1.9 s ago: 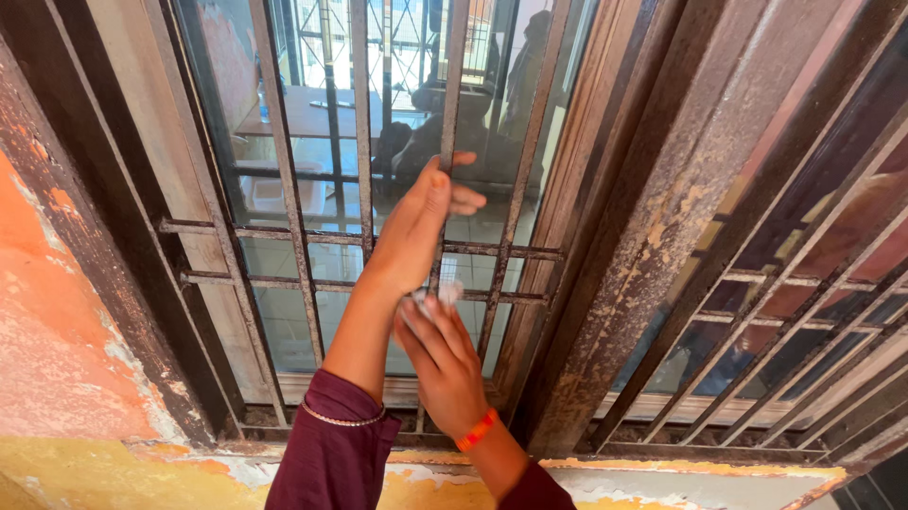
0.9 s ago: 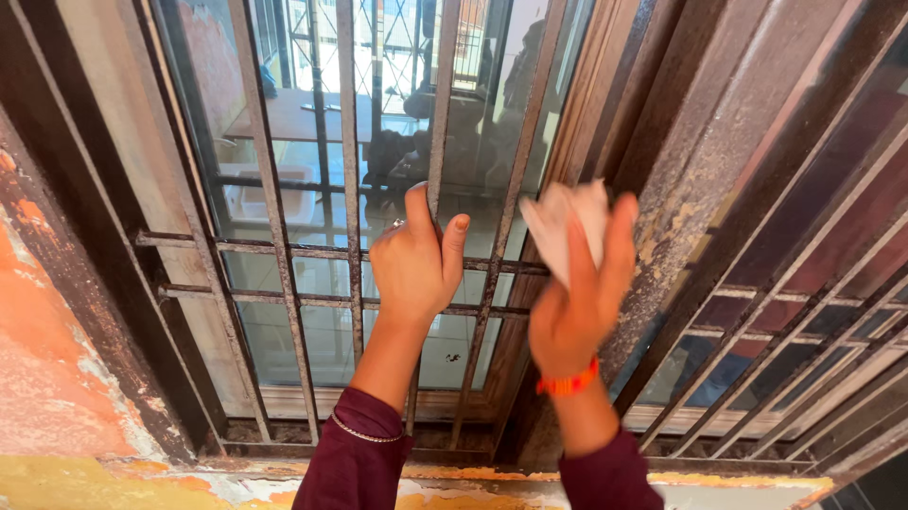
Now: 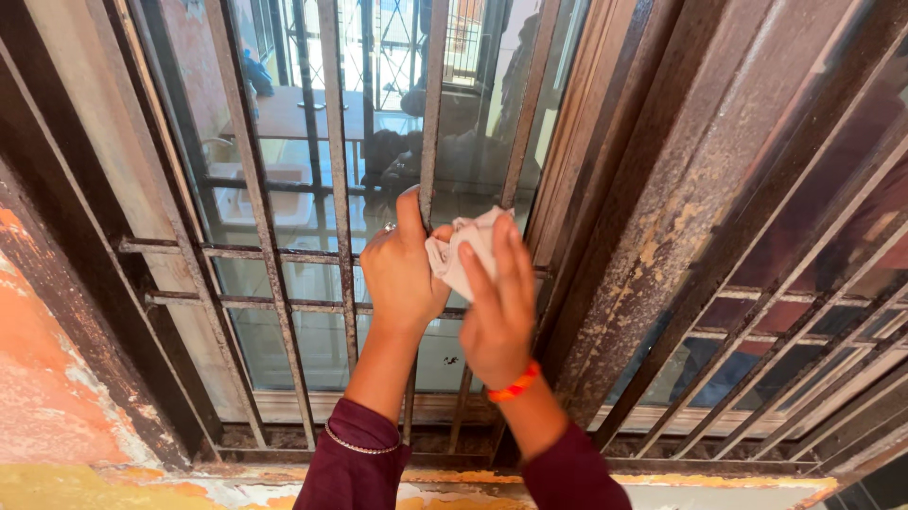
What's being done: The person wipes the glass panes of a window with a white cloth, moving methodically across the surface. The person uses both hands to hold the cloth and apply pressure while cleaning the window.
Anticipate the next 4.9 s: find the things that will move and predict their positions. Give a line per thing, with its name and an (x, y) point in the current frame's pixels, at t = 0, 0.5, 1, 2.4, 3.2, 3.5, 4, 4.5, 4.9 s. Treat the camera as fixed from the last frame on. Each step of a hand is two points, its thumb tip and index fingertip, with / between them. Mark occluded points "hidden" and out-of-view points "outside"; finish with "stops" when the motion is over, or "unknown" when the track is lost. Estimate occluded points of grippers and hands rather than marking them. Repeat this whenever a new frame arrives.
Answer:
white cloth: (467, 254) (457, 360) (472, 306) (501, 107) (418, 46) (419, 271) (404, 144) (375, 259) (319, 220)
left hand: (454, 217)/(422, 186) (450, 222)/(420, 183) (451, 232)/(422, 182) (445, 245)/(417, 180) (438, 246)/(388, 159) (372, 298)/(340, 178) (344, 232)/(322, 193) (336, 252)/(324, 199) (319, 287)/(288, 220)
right hand: (489, 288)/(476, 258) (448, 380)/(440, 366) (467, 339)/(446, 311) (511, 154)/(488, 96) (453, 109)/(414, 26) (419, 303)/(410, 262) (424, 188)/(396, 128) (421, 293)/(384, 262) (339, 256)/(321, 205)

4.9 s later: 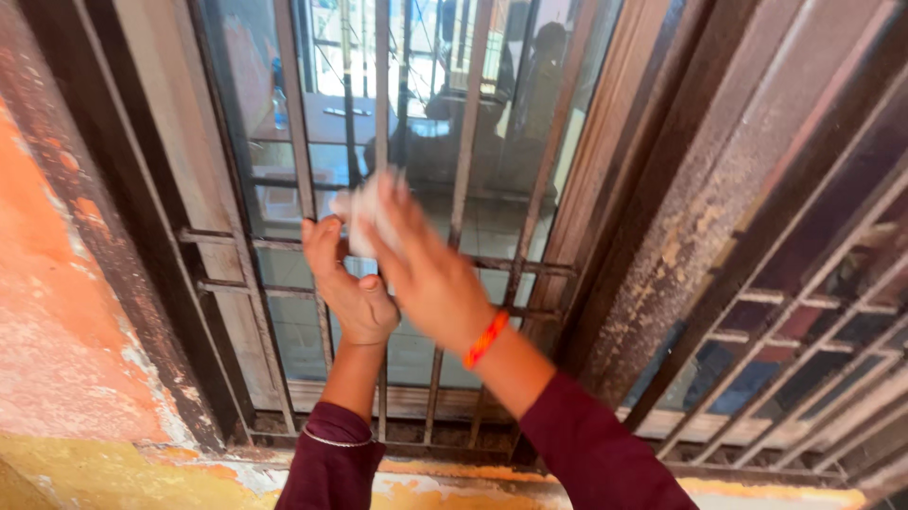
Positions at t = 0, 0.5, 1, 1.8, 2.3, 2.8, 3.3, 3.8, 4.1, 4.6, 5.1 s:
white cloth: (369, 217) (376, 215) (370, 369) (322, 154) (258, 112) (316, 221) (233, 47) (234, 239) (238, 222) (207, 307) (272, 293)
left hand: (369, 276)/(340, 216) (330, 346)/(300, 290) (320, 389)/(294, 354) (330, 194)/(327, 137) (275, 155)/(224, 102) (332, 238)/(294, 194) (223, 106)/(211, 19) (237, 261)/(190, 220) (232, 222)/(208, 184) (213, 314)/(210, 292) (284, 322)/(269, 283)
right hand: (384, 250)/(372, 203) (405, 265)/(369, 239) (368, 395)/(347, 365) (518, 200)/(555, 146) (517, 205)/(568, 160) stops

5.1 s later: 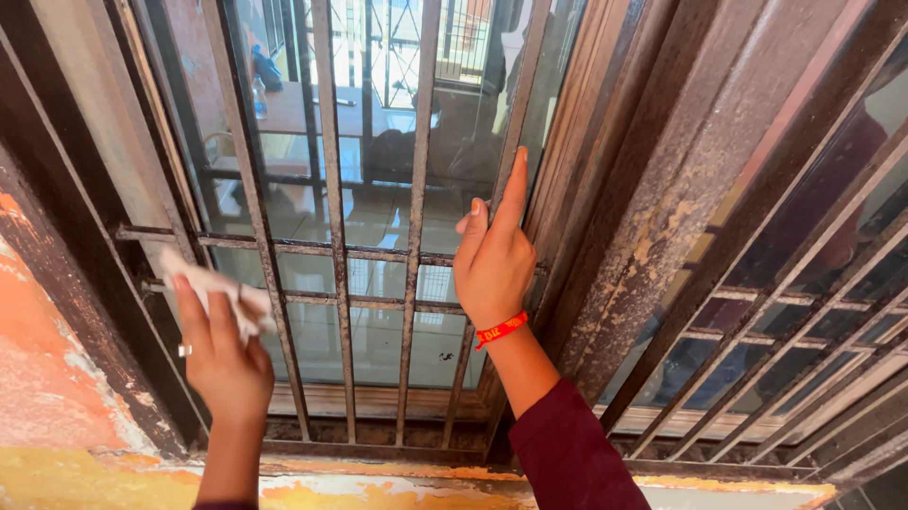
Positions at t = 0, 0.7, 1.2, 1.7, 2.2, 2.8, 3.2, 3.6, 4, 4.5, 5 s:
white cloth: (221, 293) (278, 286) (269, 214) (293, 331) (354, 256) (325, 79) (348, 300) (266, 79) (326, 215) (242, 119) (278, 270)
left hand: (236, 323)/(215, 283) (302, 327)/(289, 287) (289, 269)/(272, 221) (295, 375)/(294, 328) (361, 313)/(363, 263) (351, 169)/(326, 74) (351, 349)/(359, 302) (318, 178)/(301, 110) (346, 274)/(344, 215) (278, 167)/(277, 137) (299, 307)/(304, 280)

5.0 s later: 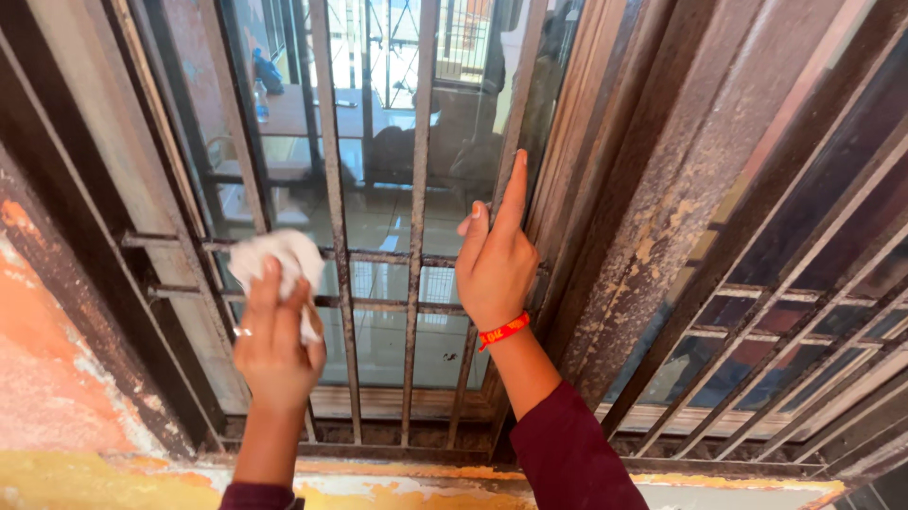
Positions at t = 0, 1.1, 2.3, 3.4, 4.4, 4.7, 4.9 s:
white cloth: (278, 273) (266, 272) (268, 150) (347, 245) (414, 236) (309, 97) (418, 95)
left hand: (299, 310)/(304, 283) (266, 324)/(270, 264) (302, 178)/(279, 112) (352, 288)/(334, 235) (410, 302)/(415, 250) (327, 183)/(281, 119) (441, 161)/(436, 94)

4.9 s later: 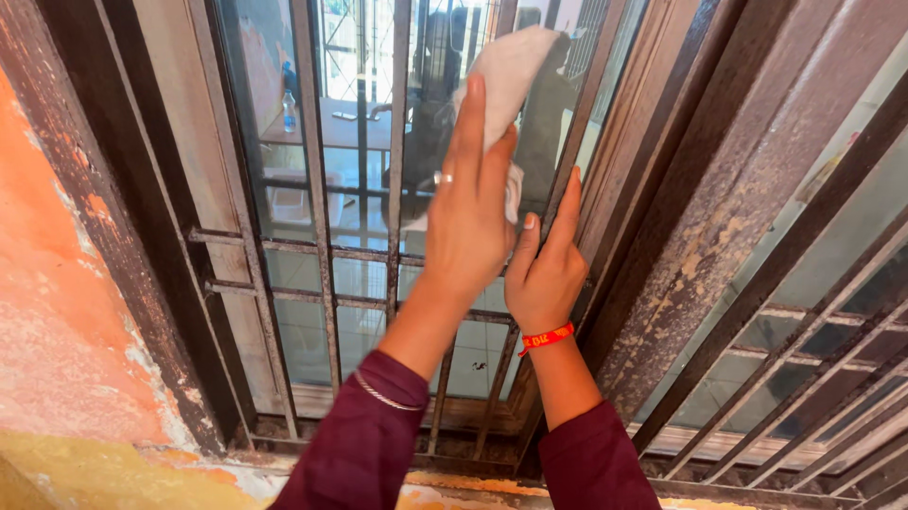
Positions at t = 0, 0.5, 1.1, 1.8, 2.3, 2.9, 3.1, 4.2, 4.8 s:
white cloth: (494, 111) (444, 228) (402, 249) (341, 147) (276, 53) (245, 235) (173, 79) (156, 73) (139, 76)
left hand: (509, 173)/(513, 110) (413, 284)/(418, 223) (397, 296)/(405, 249) (336, 226)/(336, 156) (299, 127)/(242, 24) (228, 228)/(233, 226) (140, 118)/(116, 70) (173, 161)/(179, 101) (183, 175)/(133, 107)

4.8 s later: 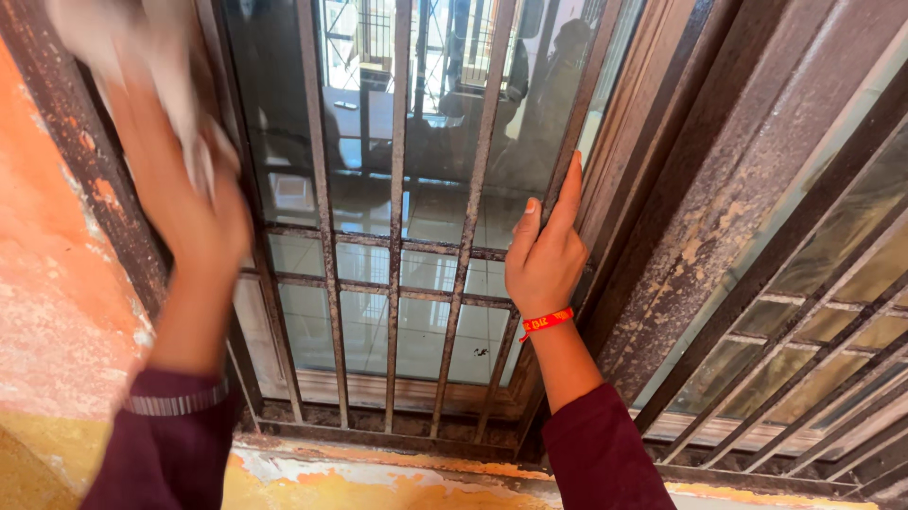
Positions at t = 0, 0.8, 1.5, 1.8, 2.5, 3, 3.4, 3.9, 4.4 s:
white cloth: (145, 57) (181, 155) (263, 193) (236, 26) (269, 112) (341, 169) (313, 126) (401, 211) (500, 78)
left hand: (189, 156)/(140, 87) (206, 166)/(182, 123) (266, 203)/(201, 144) (229, 74)/(172, 1) (264, 158)/(227, 101) (337, 184)/(287, 122) (312, 166)/(275, 89) (399, 245)/(413, 181) (499, 145)/(525, 38)

